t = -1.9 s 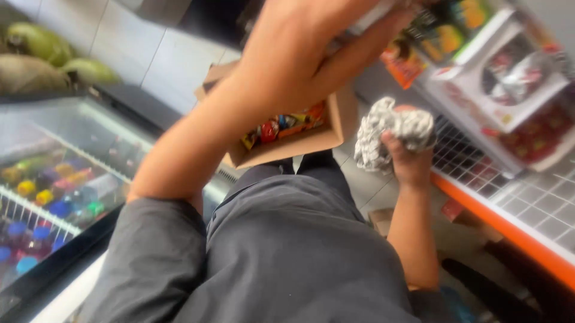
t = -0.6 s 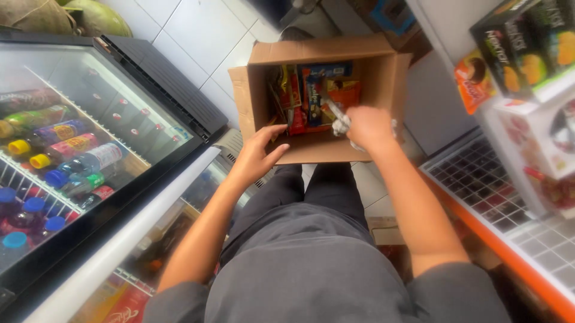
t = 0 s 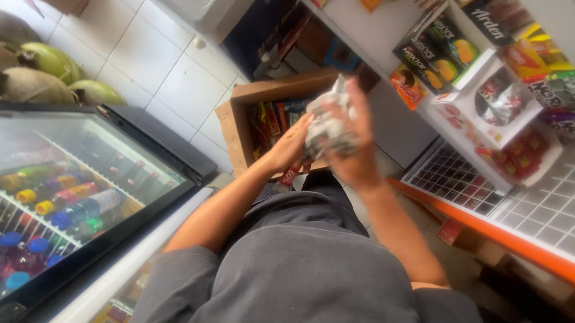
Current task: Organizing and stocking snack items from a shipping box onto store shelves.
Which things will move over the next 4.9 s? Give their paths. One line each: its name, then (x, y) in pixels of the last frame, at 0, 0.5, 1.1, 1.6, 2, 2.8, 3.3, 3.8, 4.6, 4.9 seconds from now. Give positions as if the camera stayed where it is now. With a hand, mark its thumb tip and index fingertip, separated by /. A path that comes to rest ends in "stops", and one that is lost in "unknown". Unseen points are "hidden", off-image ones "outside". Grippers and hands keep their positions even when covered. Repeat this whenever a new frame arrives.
checkered cleaning cloth: (329, 126) (330, 122) (365, 115) (316, 160) (334, 101) (356, 125) (399, 134) (423, 140) (314, 151) (341, 144)
long white and red snack stick: (310, 139) (312, 116) (313, 102) (306, 76) (331, 108) (366, 86) outside hidden hidden hidden
left hand: (311, 124)/(319, 104) (308, 113)/(320, 101) (320, 96)/(323, 83) (308, 89)/(305, 52) (328, 104)/(342, 91) (344, 110)/(355, 91) outside (479, 7)/outside (264, 142)/(265, 133) (268, 141)/(269, 133)
right hand: (327, 125)/(337, 98) (311, 124)/(319, 99) (337, 133)/(351, 101) (314, 156)/(325, 124) (324, 114)/(340, 75) (347, 132)/(361, 106) (386, 148)/(400, 123) (412, 151)/(424, 122) (305, 142)/(303, 130) (311, 125)/(313, 114)

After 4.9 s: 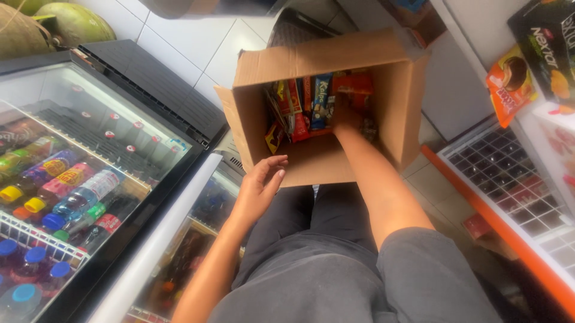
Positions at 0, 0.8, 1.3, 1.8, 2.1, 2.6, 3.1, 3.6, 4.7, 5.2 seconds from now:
checkered cleaning cloth: (370, 133) (352, 121) (371, 266) (379, 240) (334, 275) (383, 252) (557, 292) (369, 291) (495, 239) (344, 126)
long white and red snack stick: hidden (336, 105) (322, 184) (355, 191) (303, 160) (419, 169) (411, 206) (354, 154) hidden hidden
left hand: (282, 172)/(283, 156) (284, 176)/(284, 156) (318, 151)/(292, 88) (353, 162)/(397, 146) (284, 131)/(308, 76) (406, 192)/(407, 108) (393, 224)/(428, 170) (345, 193)/(359, 124) unknown
right hand: (335, 104)/(340, 89) (359, 124)/(360, 119) (368, 268)/(374, 242) (342, 247)/(367, 232) (338, 280)/(330, 268) (363, 249)/(383, 217) (483, 275)/(552, 282) (356, 285)/(373, 279) (481, 234)/(513, 219) (344, 124)/(345, 116)

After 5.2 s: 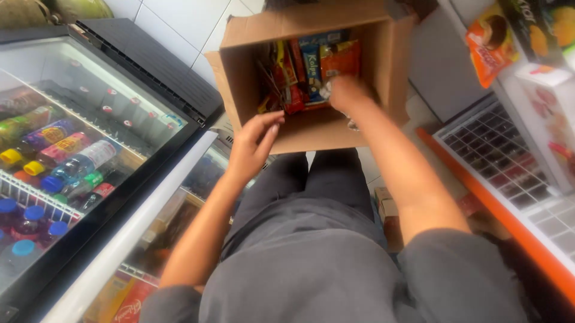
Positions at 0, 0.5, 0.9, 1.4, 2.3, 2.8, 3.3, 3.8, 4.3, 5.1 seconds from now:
checkered cleaning cloth: (334, 97) (367, 103) (369, 102) (332, 96) (501, 154) (358, 236) (380, 154) (526, 175) (538, 170) (532, 163)
long white and red snack stick: hidden hidden hidden (313, 88) (380, 148) (331, 106) (374, 61) outside hidden hidden
left hand: (276, 127)/(281, 112) (263, 130)/(261, 113) (261, 129)/(259, 113) (268, 126)/(265, 111) (365, 174)/(386, 119) (322, 106)/(351, 79) (357, 93)/(389, 62) (511, 44)/outside unknown
right hand: (334, 95)/(335, 87) (331, 101)/(335, 94) (335, 104)/(337, 93) (341, 95)/(340, 95) (480, 142)/(518, 120) (339, 253)/(335, 233) (349, 168)/(378, 135) (504, 173)/(536, 153) (527, 167)/(559, 148) (524, 162)/(552, 142)

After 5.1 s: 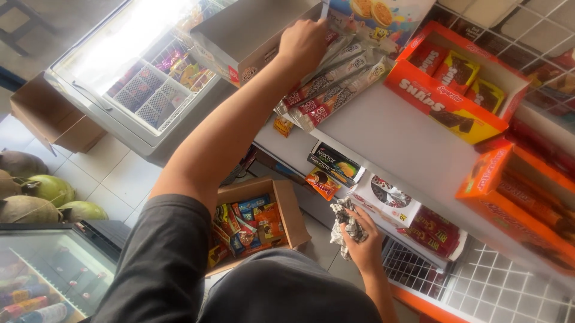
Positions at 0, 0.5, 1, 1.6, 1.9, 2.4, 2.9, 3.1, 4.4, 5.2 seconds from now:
checkered cleaning cloth: (347, 225) (349, 221) (347, 224) (350, 236) (359, 236) (302, 220) (303, 233) (295, 233) (377, 218) (302, 228)
brown cardboard box of snacks: (252, 224) (252, 224) (252, 224) (252, 224) (252, 224) (252, 224) (244, 217) (240, 218) (232, 232) (232, 232)
white display carton: (252, 38) (262, 34) (275, 29) hidden hidden hidden hidden hidden (235, 30) (275, 185)
right hand: (343, 226)/(348, 210) (342, 222)/(348, 207) (342, 224)/(346, 208) (346, 238)/(352, 222) (353, 234)/(360, 221) (296, 213)/(302, 205) (293, 229)/(306, 212) (287, 228)/(299, 214) (374, 210)/(384, 200) (279, 227)/(274, 224)

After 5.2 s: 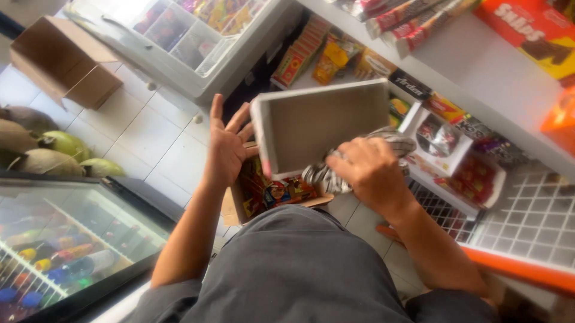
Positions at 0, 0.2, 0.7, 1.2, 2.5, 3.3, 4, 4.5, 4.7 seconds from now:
checkered cleaning cloth: (359, 161) (356, 169) (374, 167) (533, 93) (458, 93) stops
white display carton: (322, 126) (297, 150) (327, 155) (310, 137) (306, 133) (297, 132) (337, 169) (317, 155) (309, 146)
long white and red snack stick: hidden hidden hidden hidden (414, 18) (414, 18) (414, 18) (422, 28) (451, 6)
long white and red snack stick: (433, 25) (433, 25) (433, 25) (433, 25) (299, 134) (295, 175) stops
left hand: (237, 134)/(224, 97) (234, 111)/(281, 116) (284, 147)/(320, 118) (275, 166)/(283, 122) (299, 185)/(282, 141) (279, 169)/(296, 151) (288, 163)/(290, 130) (264, 169)/(261, 134) (258, 167)/(249, 131)
right hand: (337, 161)/(332, 158) (338, 177)/(331, 177) (343, 174)/(339, 175) (506, 97)/(514, 78) (297, 127)/(307, 112) (346, 144)/(345, 117) (412, 108)/(400, 89) (424, 35)/(422, 21) (439, 39)/(441, 24)

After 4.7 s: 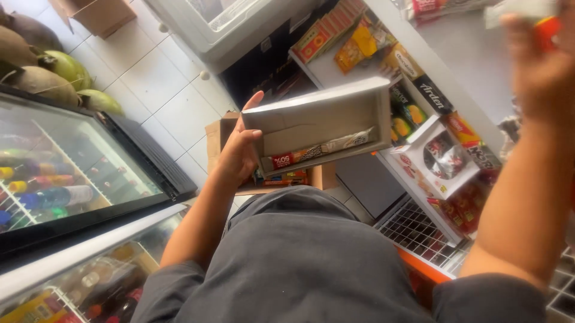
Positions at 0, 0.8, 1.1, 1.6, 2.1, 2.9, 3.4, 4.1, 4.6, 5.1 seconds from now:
white display carton: (319, 127) (308, 124) (305, 130) (302, 136) (295, 114) (333, 127) (325, 130) (322, 131) (321, 132) (331, 139)
long white and red snack stick: (459, 1) (459, 1) (459, 1) (459, 1) (459, 1) (459, 1) (454, 12) (342, 125) (324, 118) (330, 125)
long white and red snack stick: (526, 13) (291, 139) (294, 128) stops
left hand: (260, 133)/(261, 93) (252, 132)/(258, 94) (232, 126)/(252, 90) (247, 82)/(292, 75) (244, 71)/(291, 48) (260, 153)/(246, 89) (251, 159)/(235, 101) (254, 160)/(242, 102) (249, 158)/(241, 101) (258, 156)/(257, 97)
right hand: (496, 50)/(504, 34) (301, 142)/(300, 117) (357, 121)/(377, 88) (355, 128)/(367, 101) (391, 80)/(423, 61) (395, 139)/(413, 98) (470, 29)/(466, 1) (329, 125)/(318, 110) (346, 120)/(344, 117) (359, 132)/(359, 130)

